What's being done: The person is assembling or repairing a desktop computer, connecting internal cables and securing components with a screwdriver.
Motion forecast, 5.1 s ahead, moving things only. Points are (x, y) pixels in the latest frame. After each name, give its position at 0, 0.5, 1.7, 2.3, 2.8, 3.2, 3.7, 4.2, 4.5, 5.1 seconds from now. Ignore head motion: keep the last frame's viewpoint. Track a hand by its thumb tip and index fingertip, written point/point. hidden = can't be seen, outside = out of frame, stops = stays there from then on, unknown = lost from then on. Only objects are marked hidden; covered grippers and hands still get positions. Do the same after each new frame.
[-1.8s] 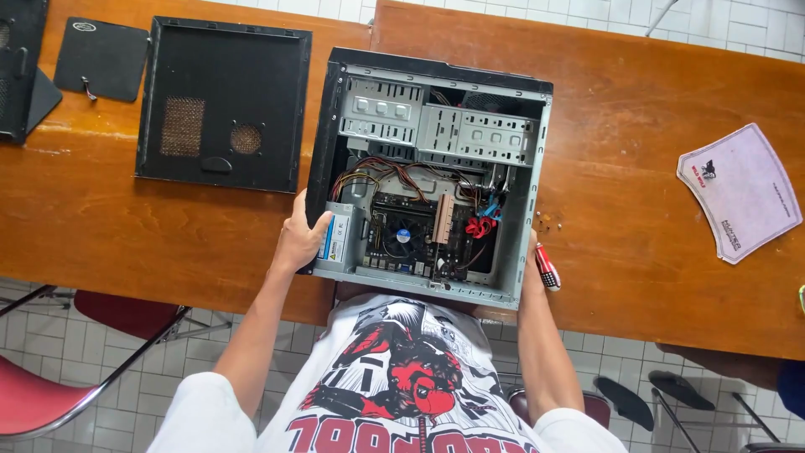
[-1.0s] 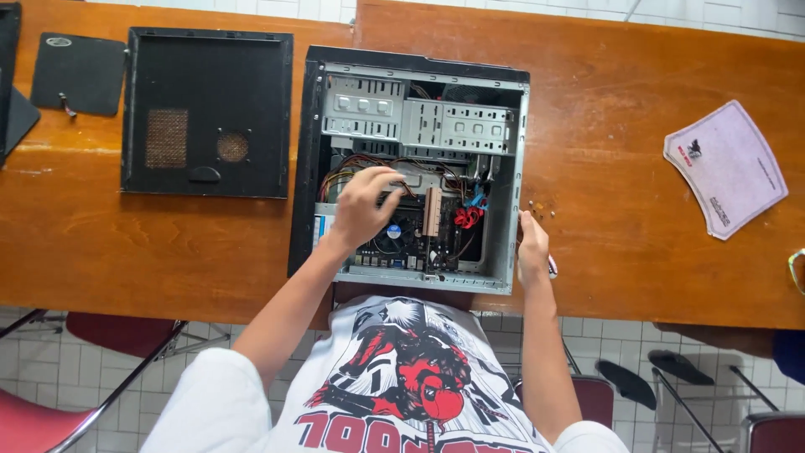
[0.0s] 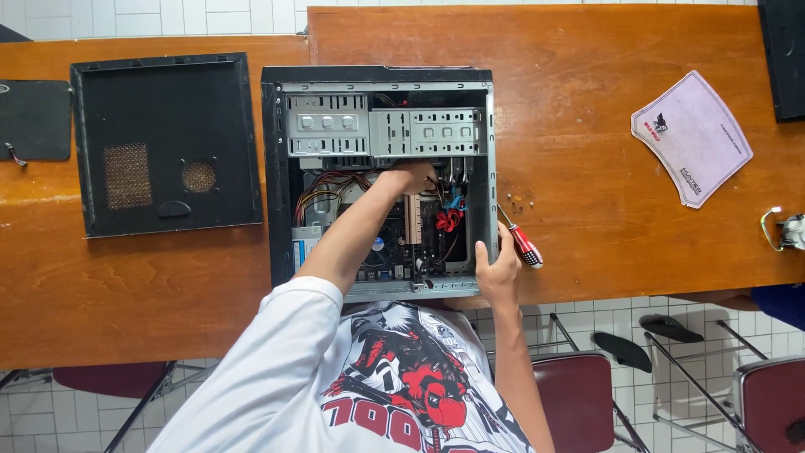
right hand: (479, 243)/(496, 222) (480, 242)/(497, 223) (449, 226)/(454, 224) (446, 213)/(451, 213) (444, 213)/(450, 209) (444, 211)/(450, 207) (446, 219)/(452, 215) (443, 218)/(448, 215) (445, 216)/(450, 214) (448, 215)/(455, 211)

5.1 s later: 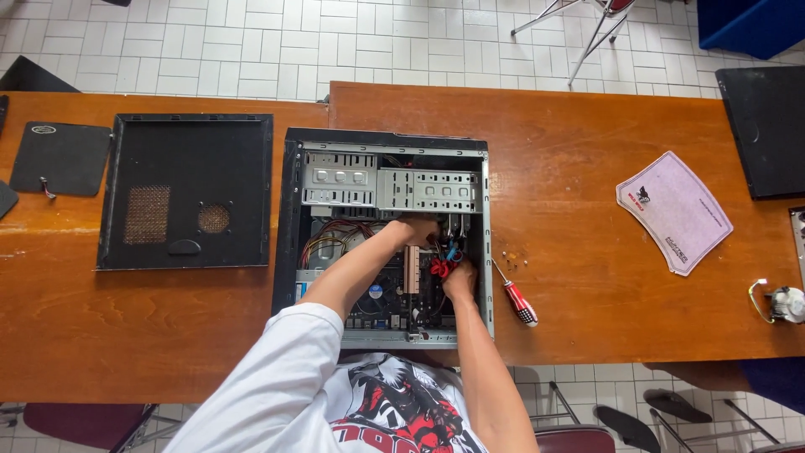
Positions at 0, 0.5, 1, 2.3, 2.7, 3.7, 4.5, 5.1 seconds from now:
left hand: (428, 247)/(428, 242) (430, 234)/(426, 232) (434, 241)/(427, 243) (305, 270)/(295, 234) stops
right hand: (447, 269)/(453, 266) (448, 270)/(452, 272) (449, 272)/(452, 274) (462, 280)/(465, 266) (461, 281)/(461, 272) (483, 277)/(490, 265) (427, 245)/(426, 242) (414, 242)/(418, 246)

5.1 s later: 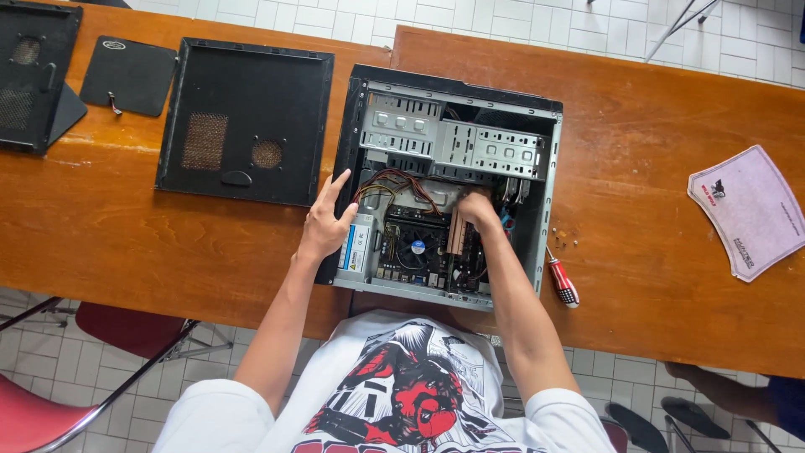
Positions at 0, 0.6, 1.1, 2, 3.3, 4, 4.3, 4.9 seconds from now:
left hand: (354, 205)/(350, 169) (355, 206)/(350, 170) (357, 205)/(351, 170) (359, 204)/(352, 169) (360, 205)/(354, 170) (359, 204)/(354, 169) (357, 206)/(352, 170) (416, 212)/(411, 196)
right hand: (461, 203)/(463, 208) (453, 189)/(463, 198) (452, 194)/(459, 200) (430, 197)/(448, 198) (429, 195)/(451, 201) (436, 196)/(450, 205) (464, 204)/(463, 196) (513, 239)/(527, 214)

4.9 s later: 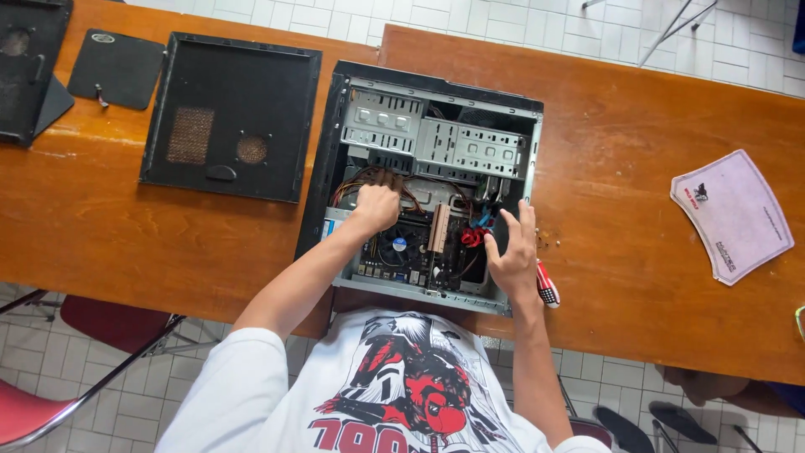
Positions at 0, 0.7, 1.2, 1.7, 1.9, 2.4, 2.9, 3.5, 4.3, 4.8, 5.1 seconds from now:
red-handled screwdriver: (546, 282) (546, 282) (546, 282) (546, 282) (537, 264) (542, 273) (575, 222) (483, 218) stops
left hand: (397, 210)/(393, 193) (410, 208)/(405, 208) (434, 217)/(422, 204) (443, 245)/(454, 199) (440, 242)/(456, 197) (436, 242)/(437, 197) (338, 174)/(330, 144) stops
right hand: (487, 236)/(501, 211) (487, 234)/(495, 216) (488, 233)/(495, 216) (488, 233)/(492, 219) (548, 234)/(546, 228) (535, 283)/(549, 269) (578, 227)/(605, 220) (477, 220)/(488, 203) stops

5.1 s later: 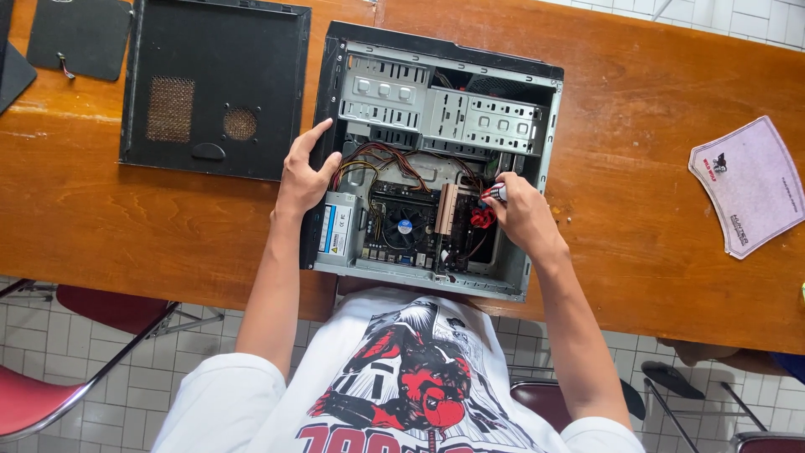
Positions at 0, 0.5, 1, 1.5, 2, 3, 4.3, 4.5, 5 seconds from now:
red-handled screwdriver: (492, 193) (494, 187) (498, 193) (499, 190) (497, 193) (493, 189) (404, 180) (391, 175) (381, 172)
left hand: (338, 152)/(330, 118) (340, 147)/(331, 122) (346, 120)/(322, 86) (344, 120)/(323, 85) stops
right hand: (487, 201)/(500, 185) (489, 198)/(501, 179) (492, 199)/(503, 181) (490, 200)/(504, 184) (491, 199)/(506, 184) (485, 192)/(496, 178) (401, 185)/(404, 168) (391, 179)/(392, 162) (384, 179)/(381, 161)

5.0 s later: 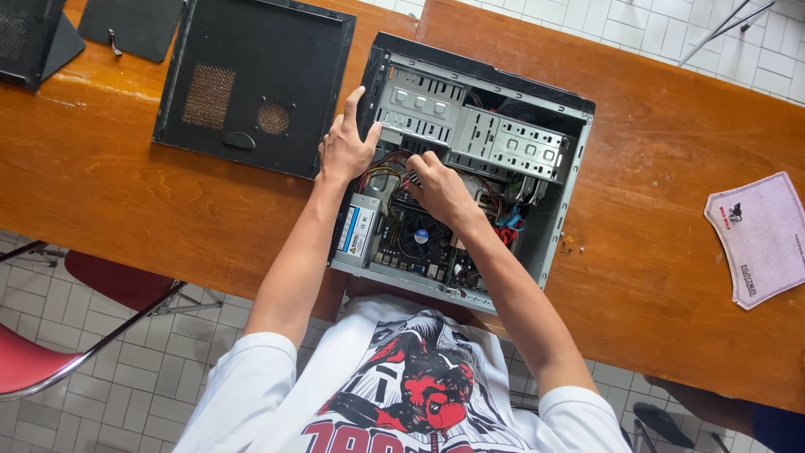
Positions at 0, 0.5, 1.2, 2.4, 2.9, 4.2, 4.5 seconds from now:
right hand: (410, 187)/(410, 170) (405, 184)/(398, 171) (406, 188)/(401, 173) (395, 179)/(394, 165) (390, 167)/(392, 163) stops

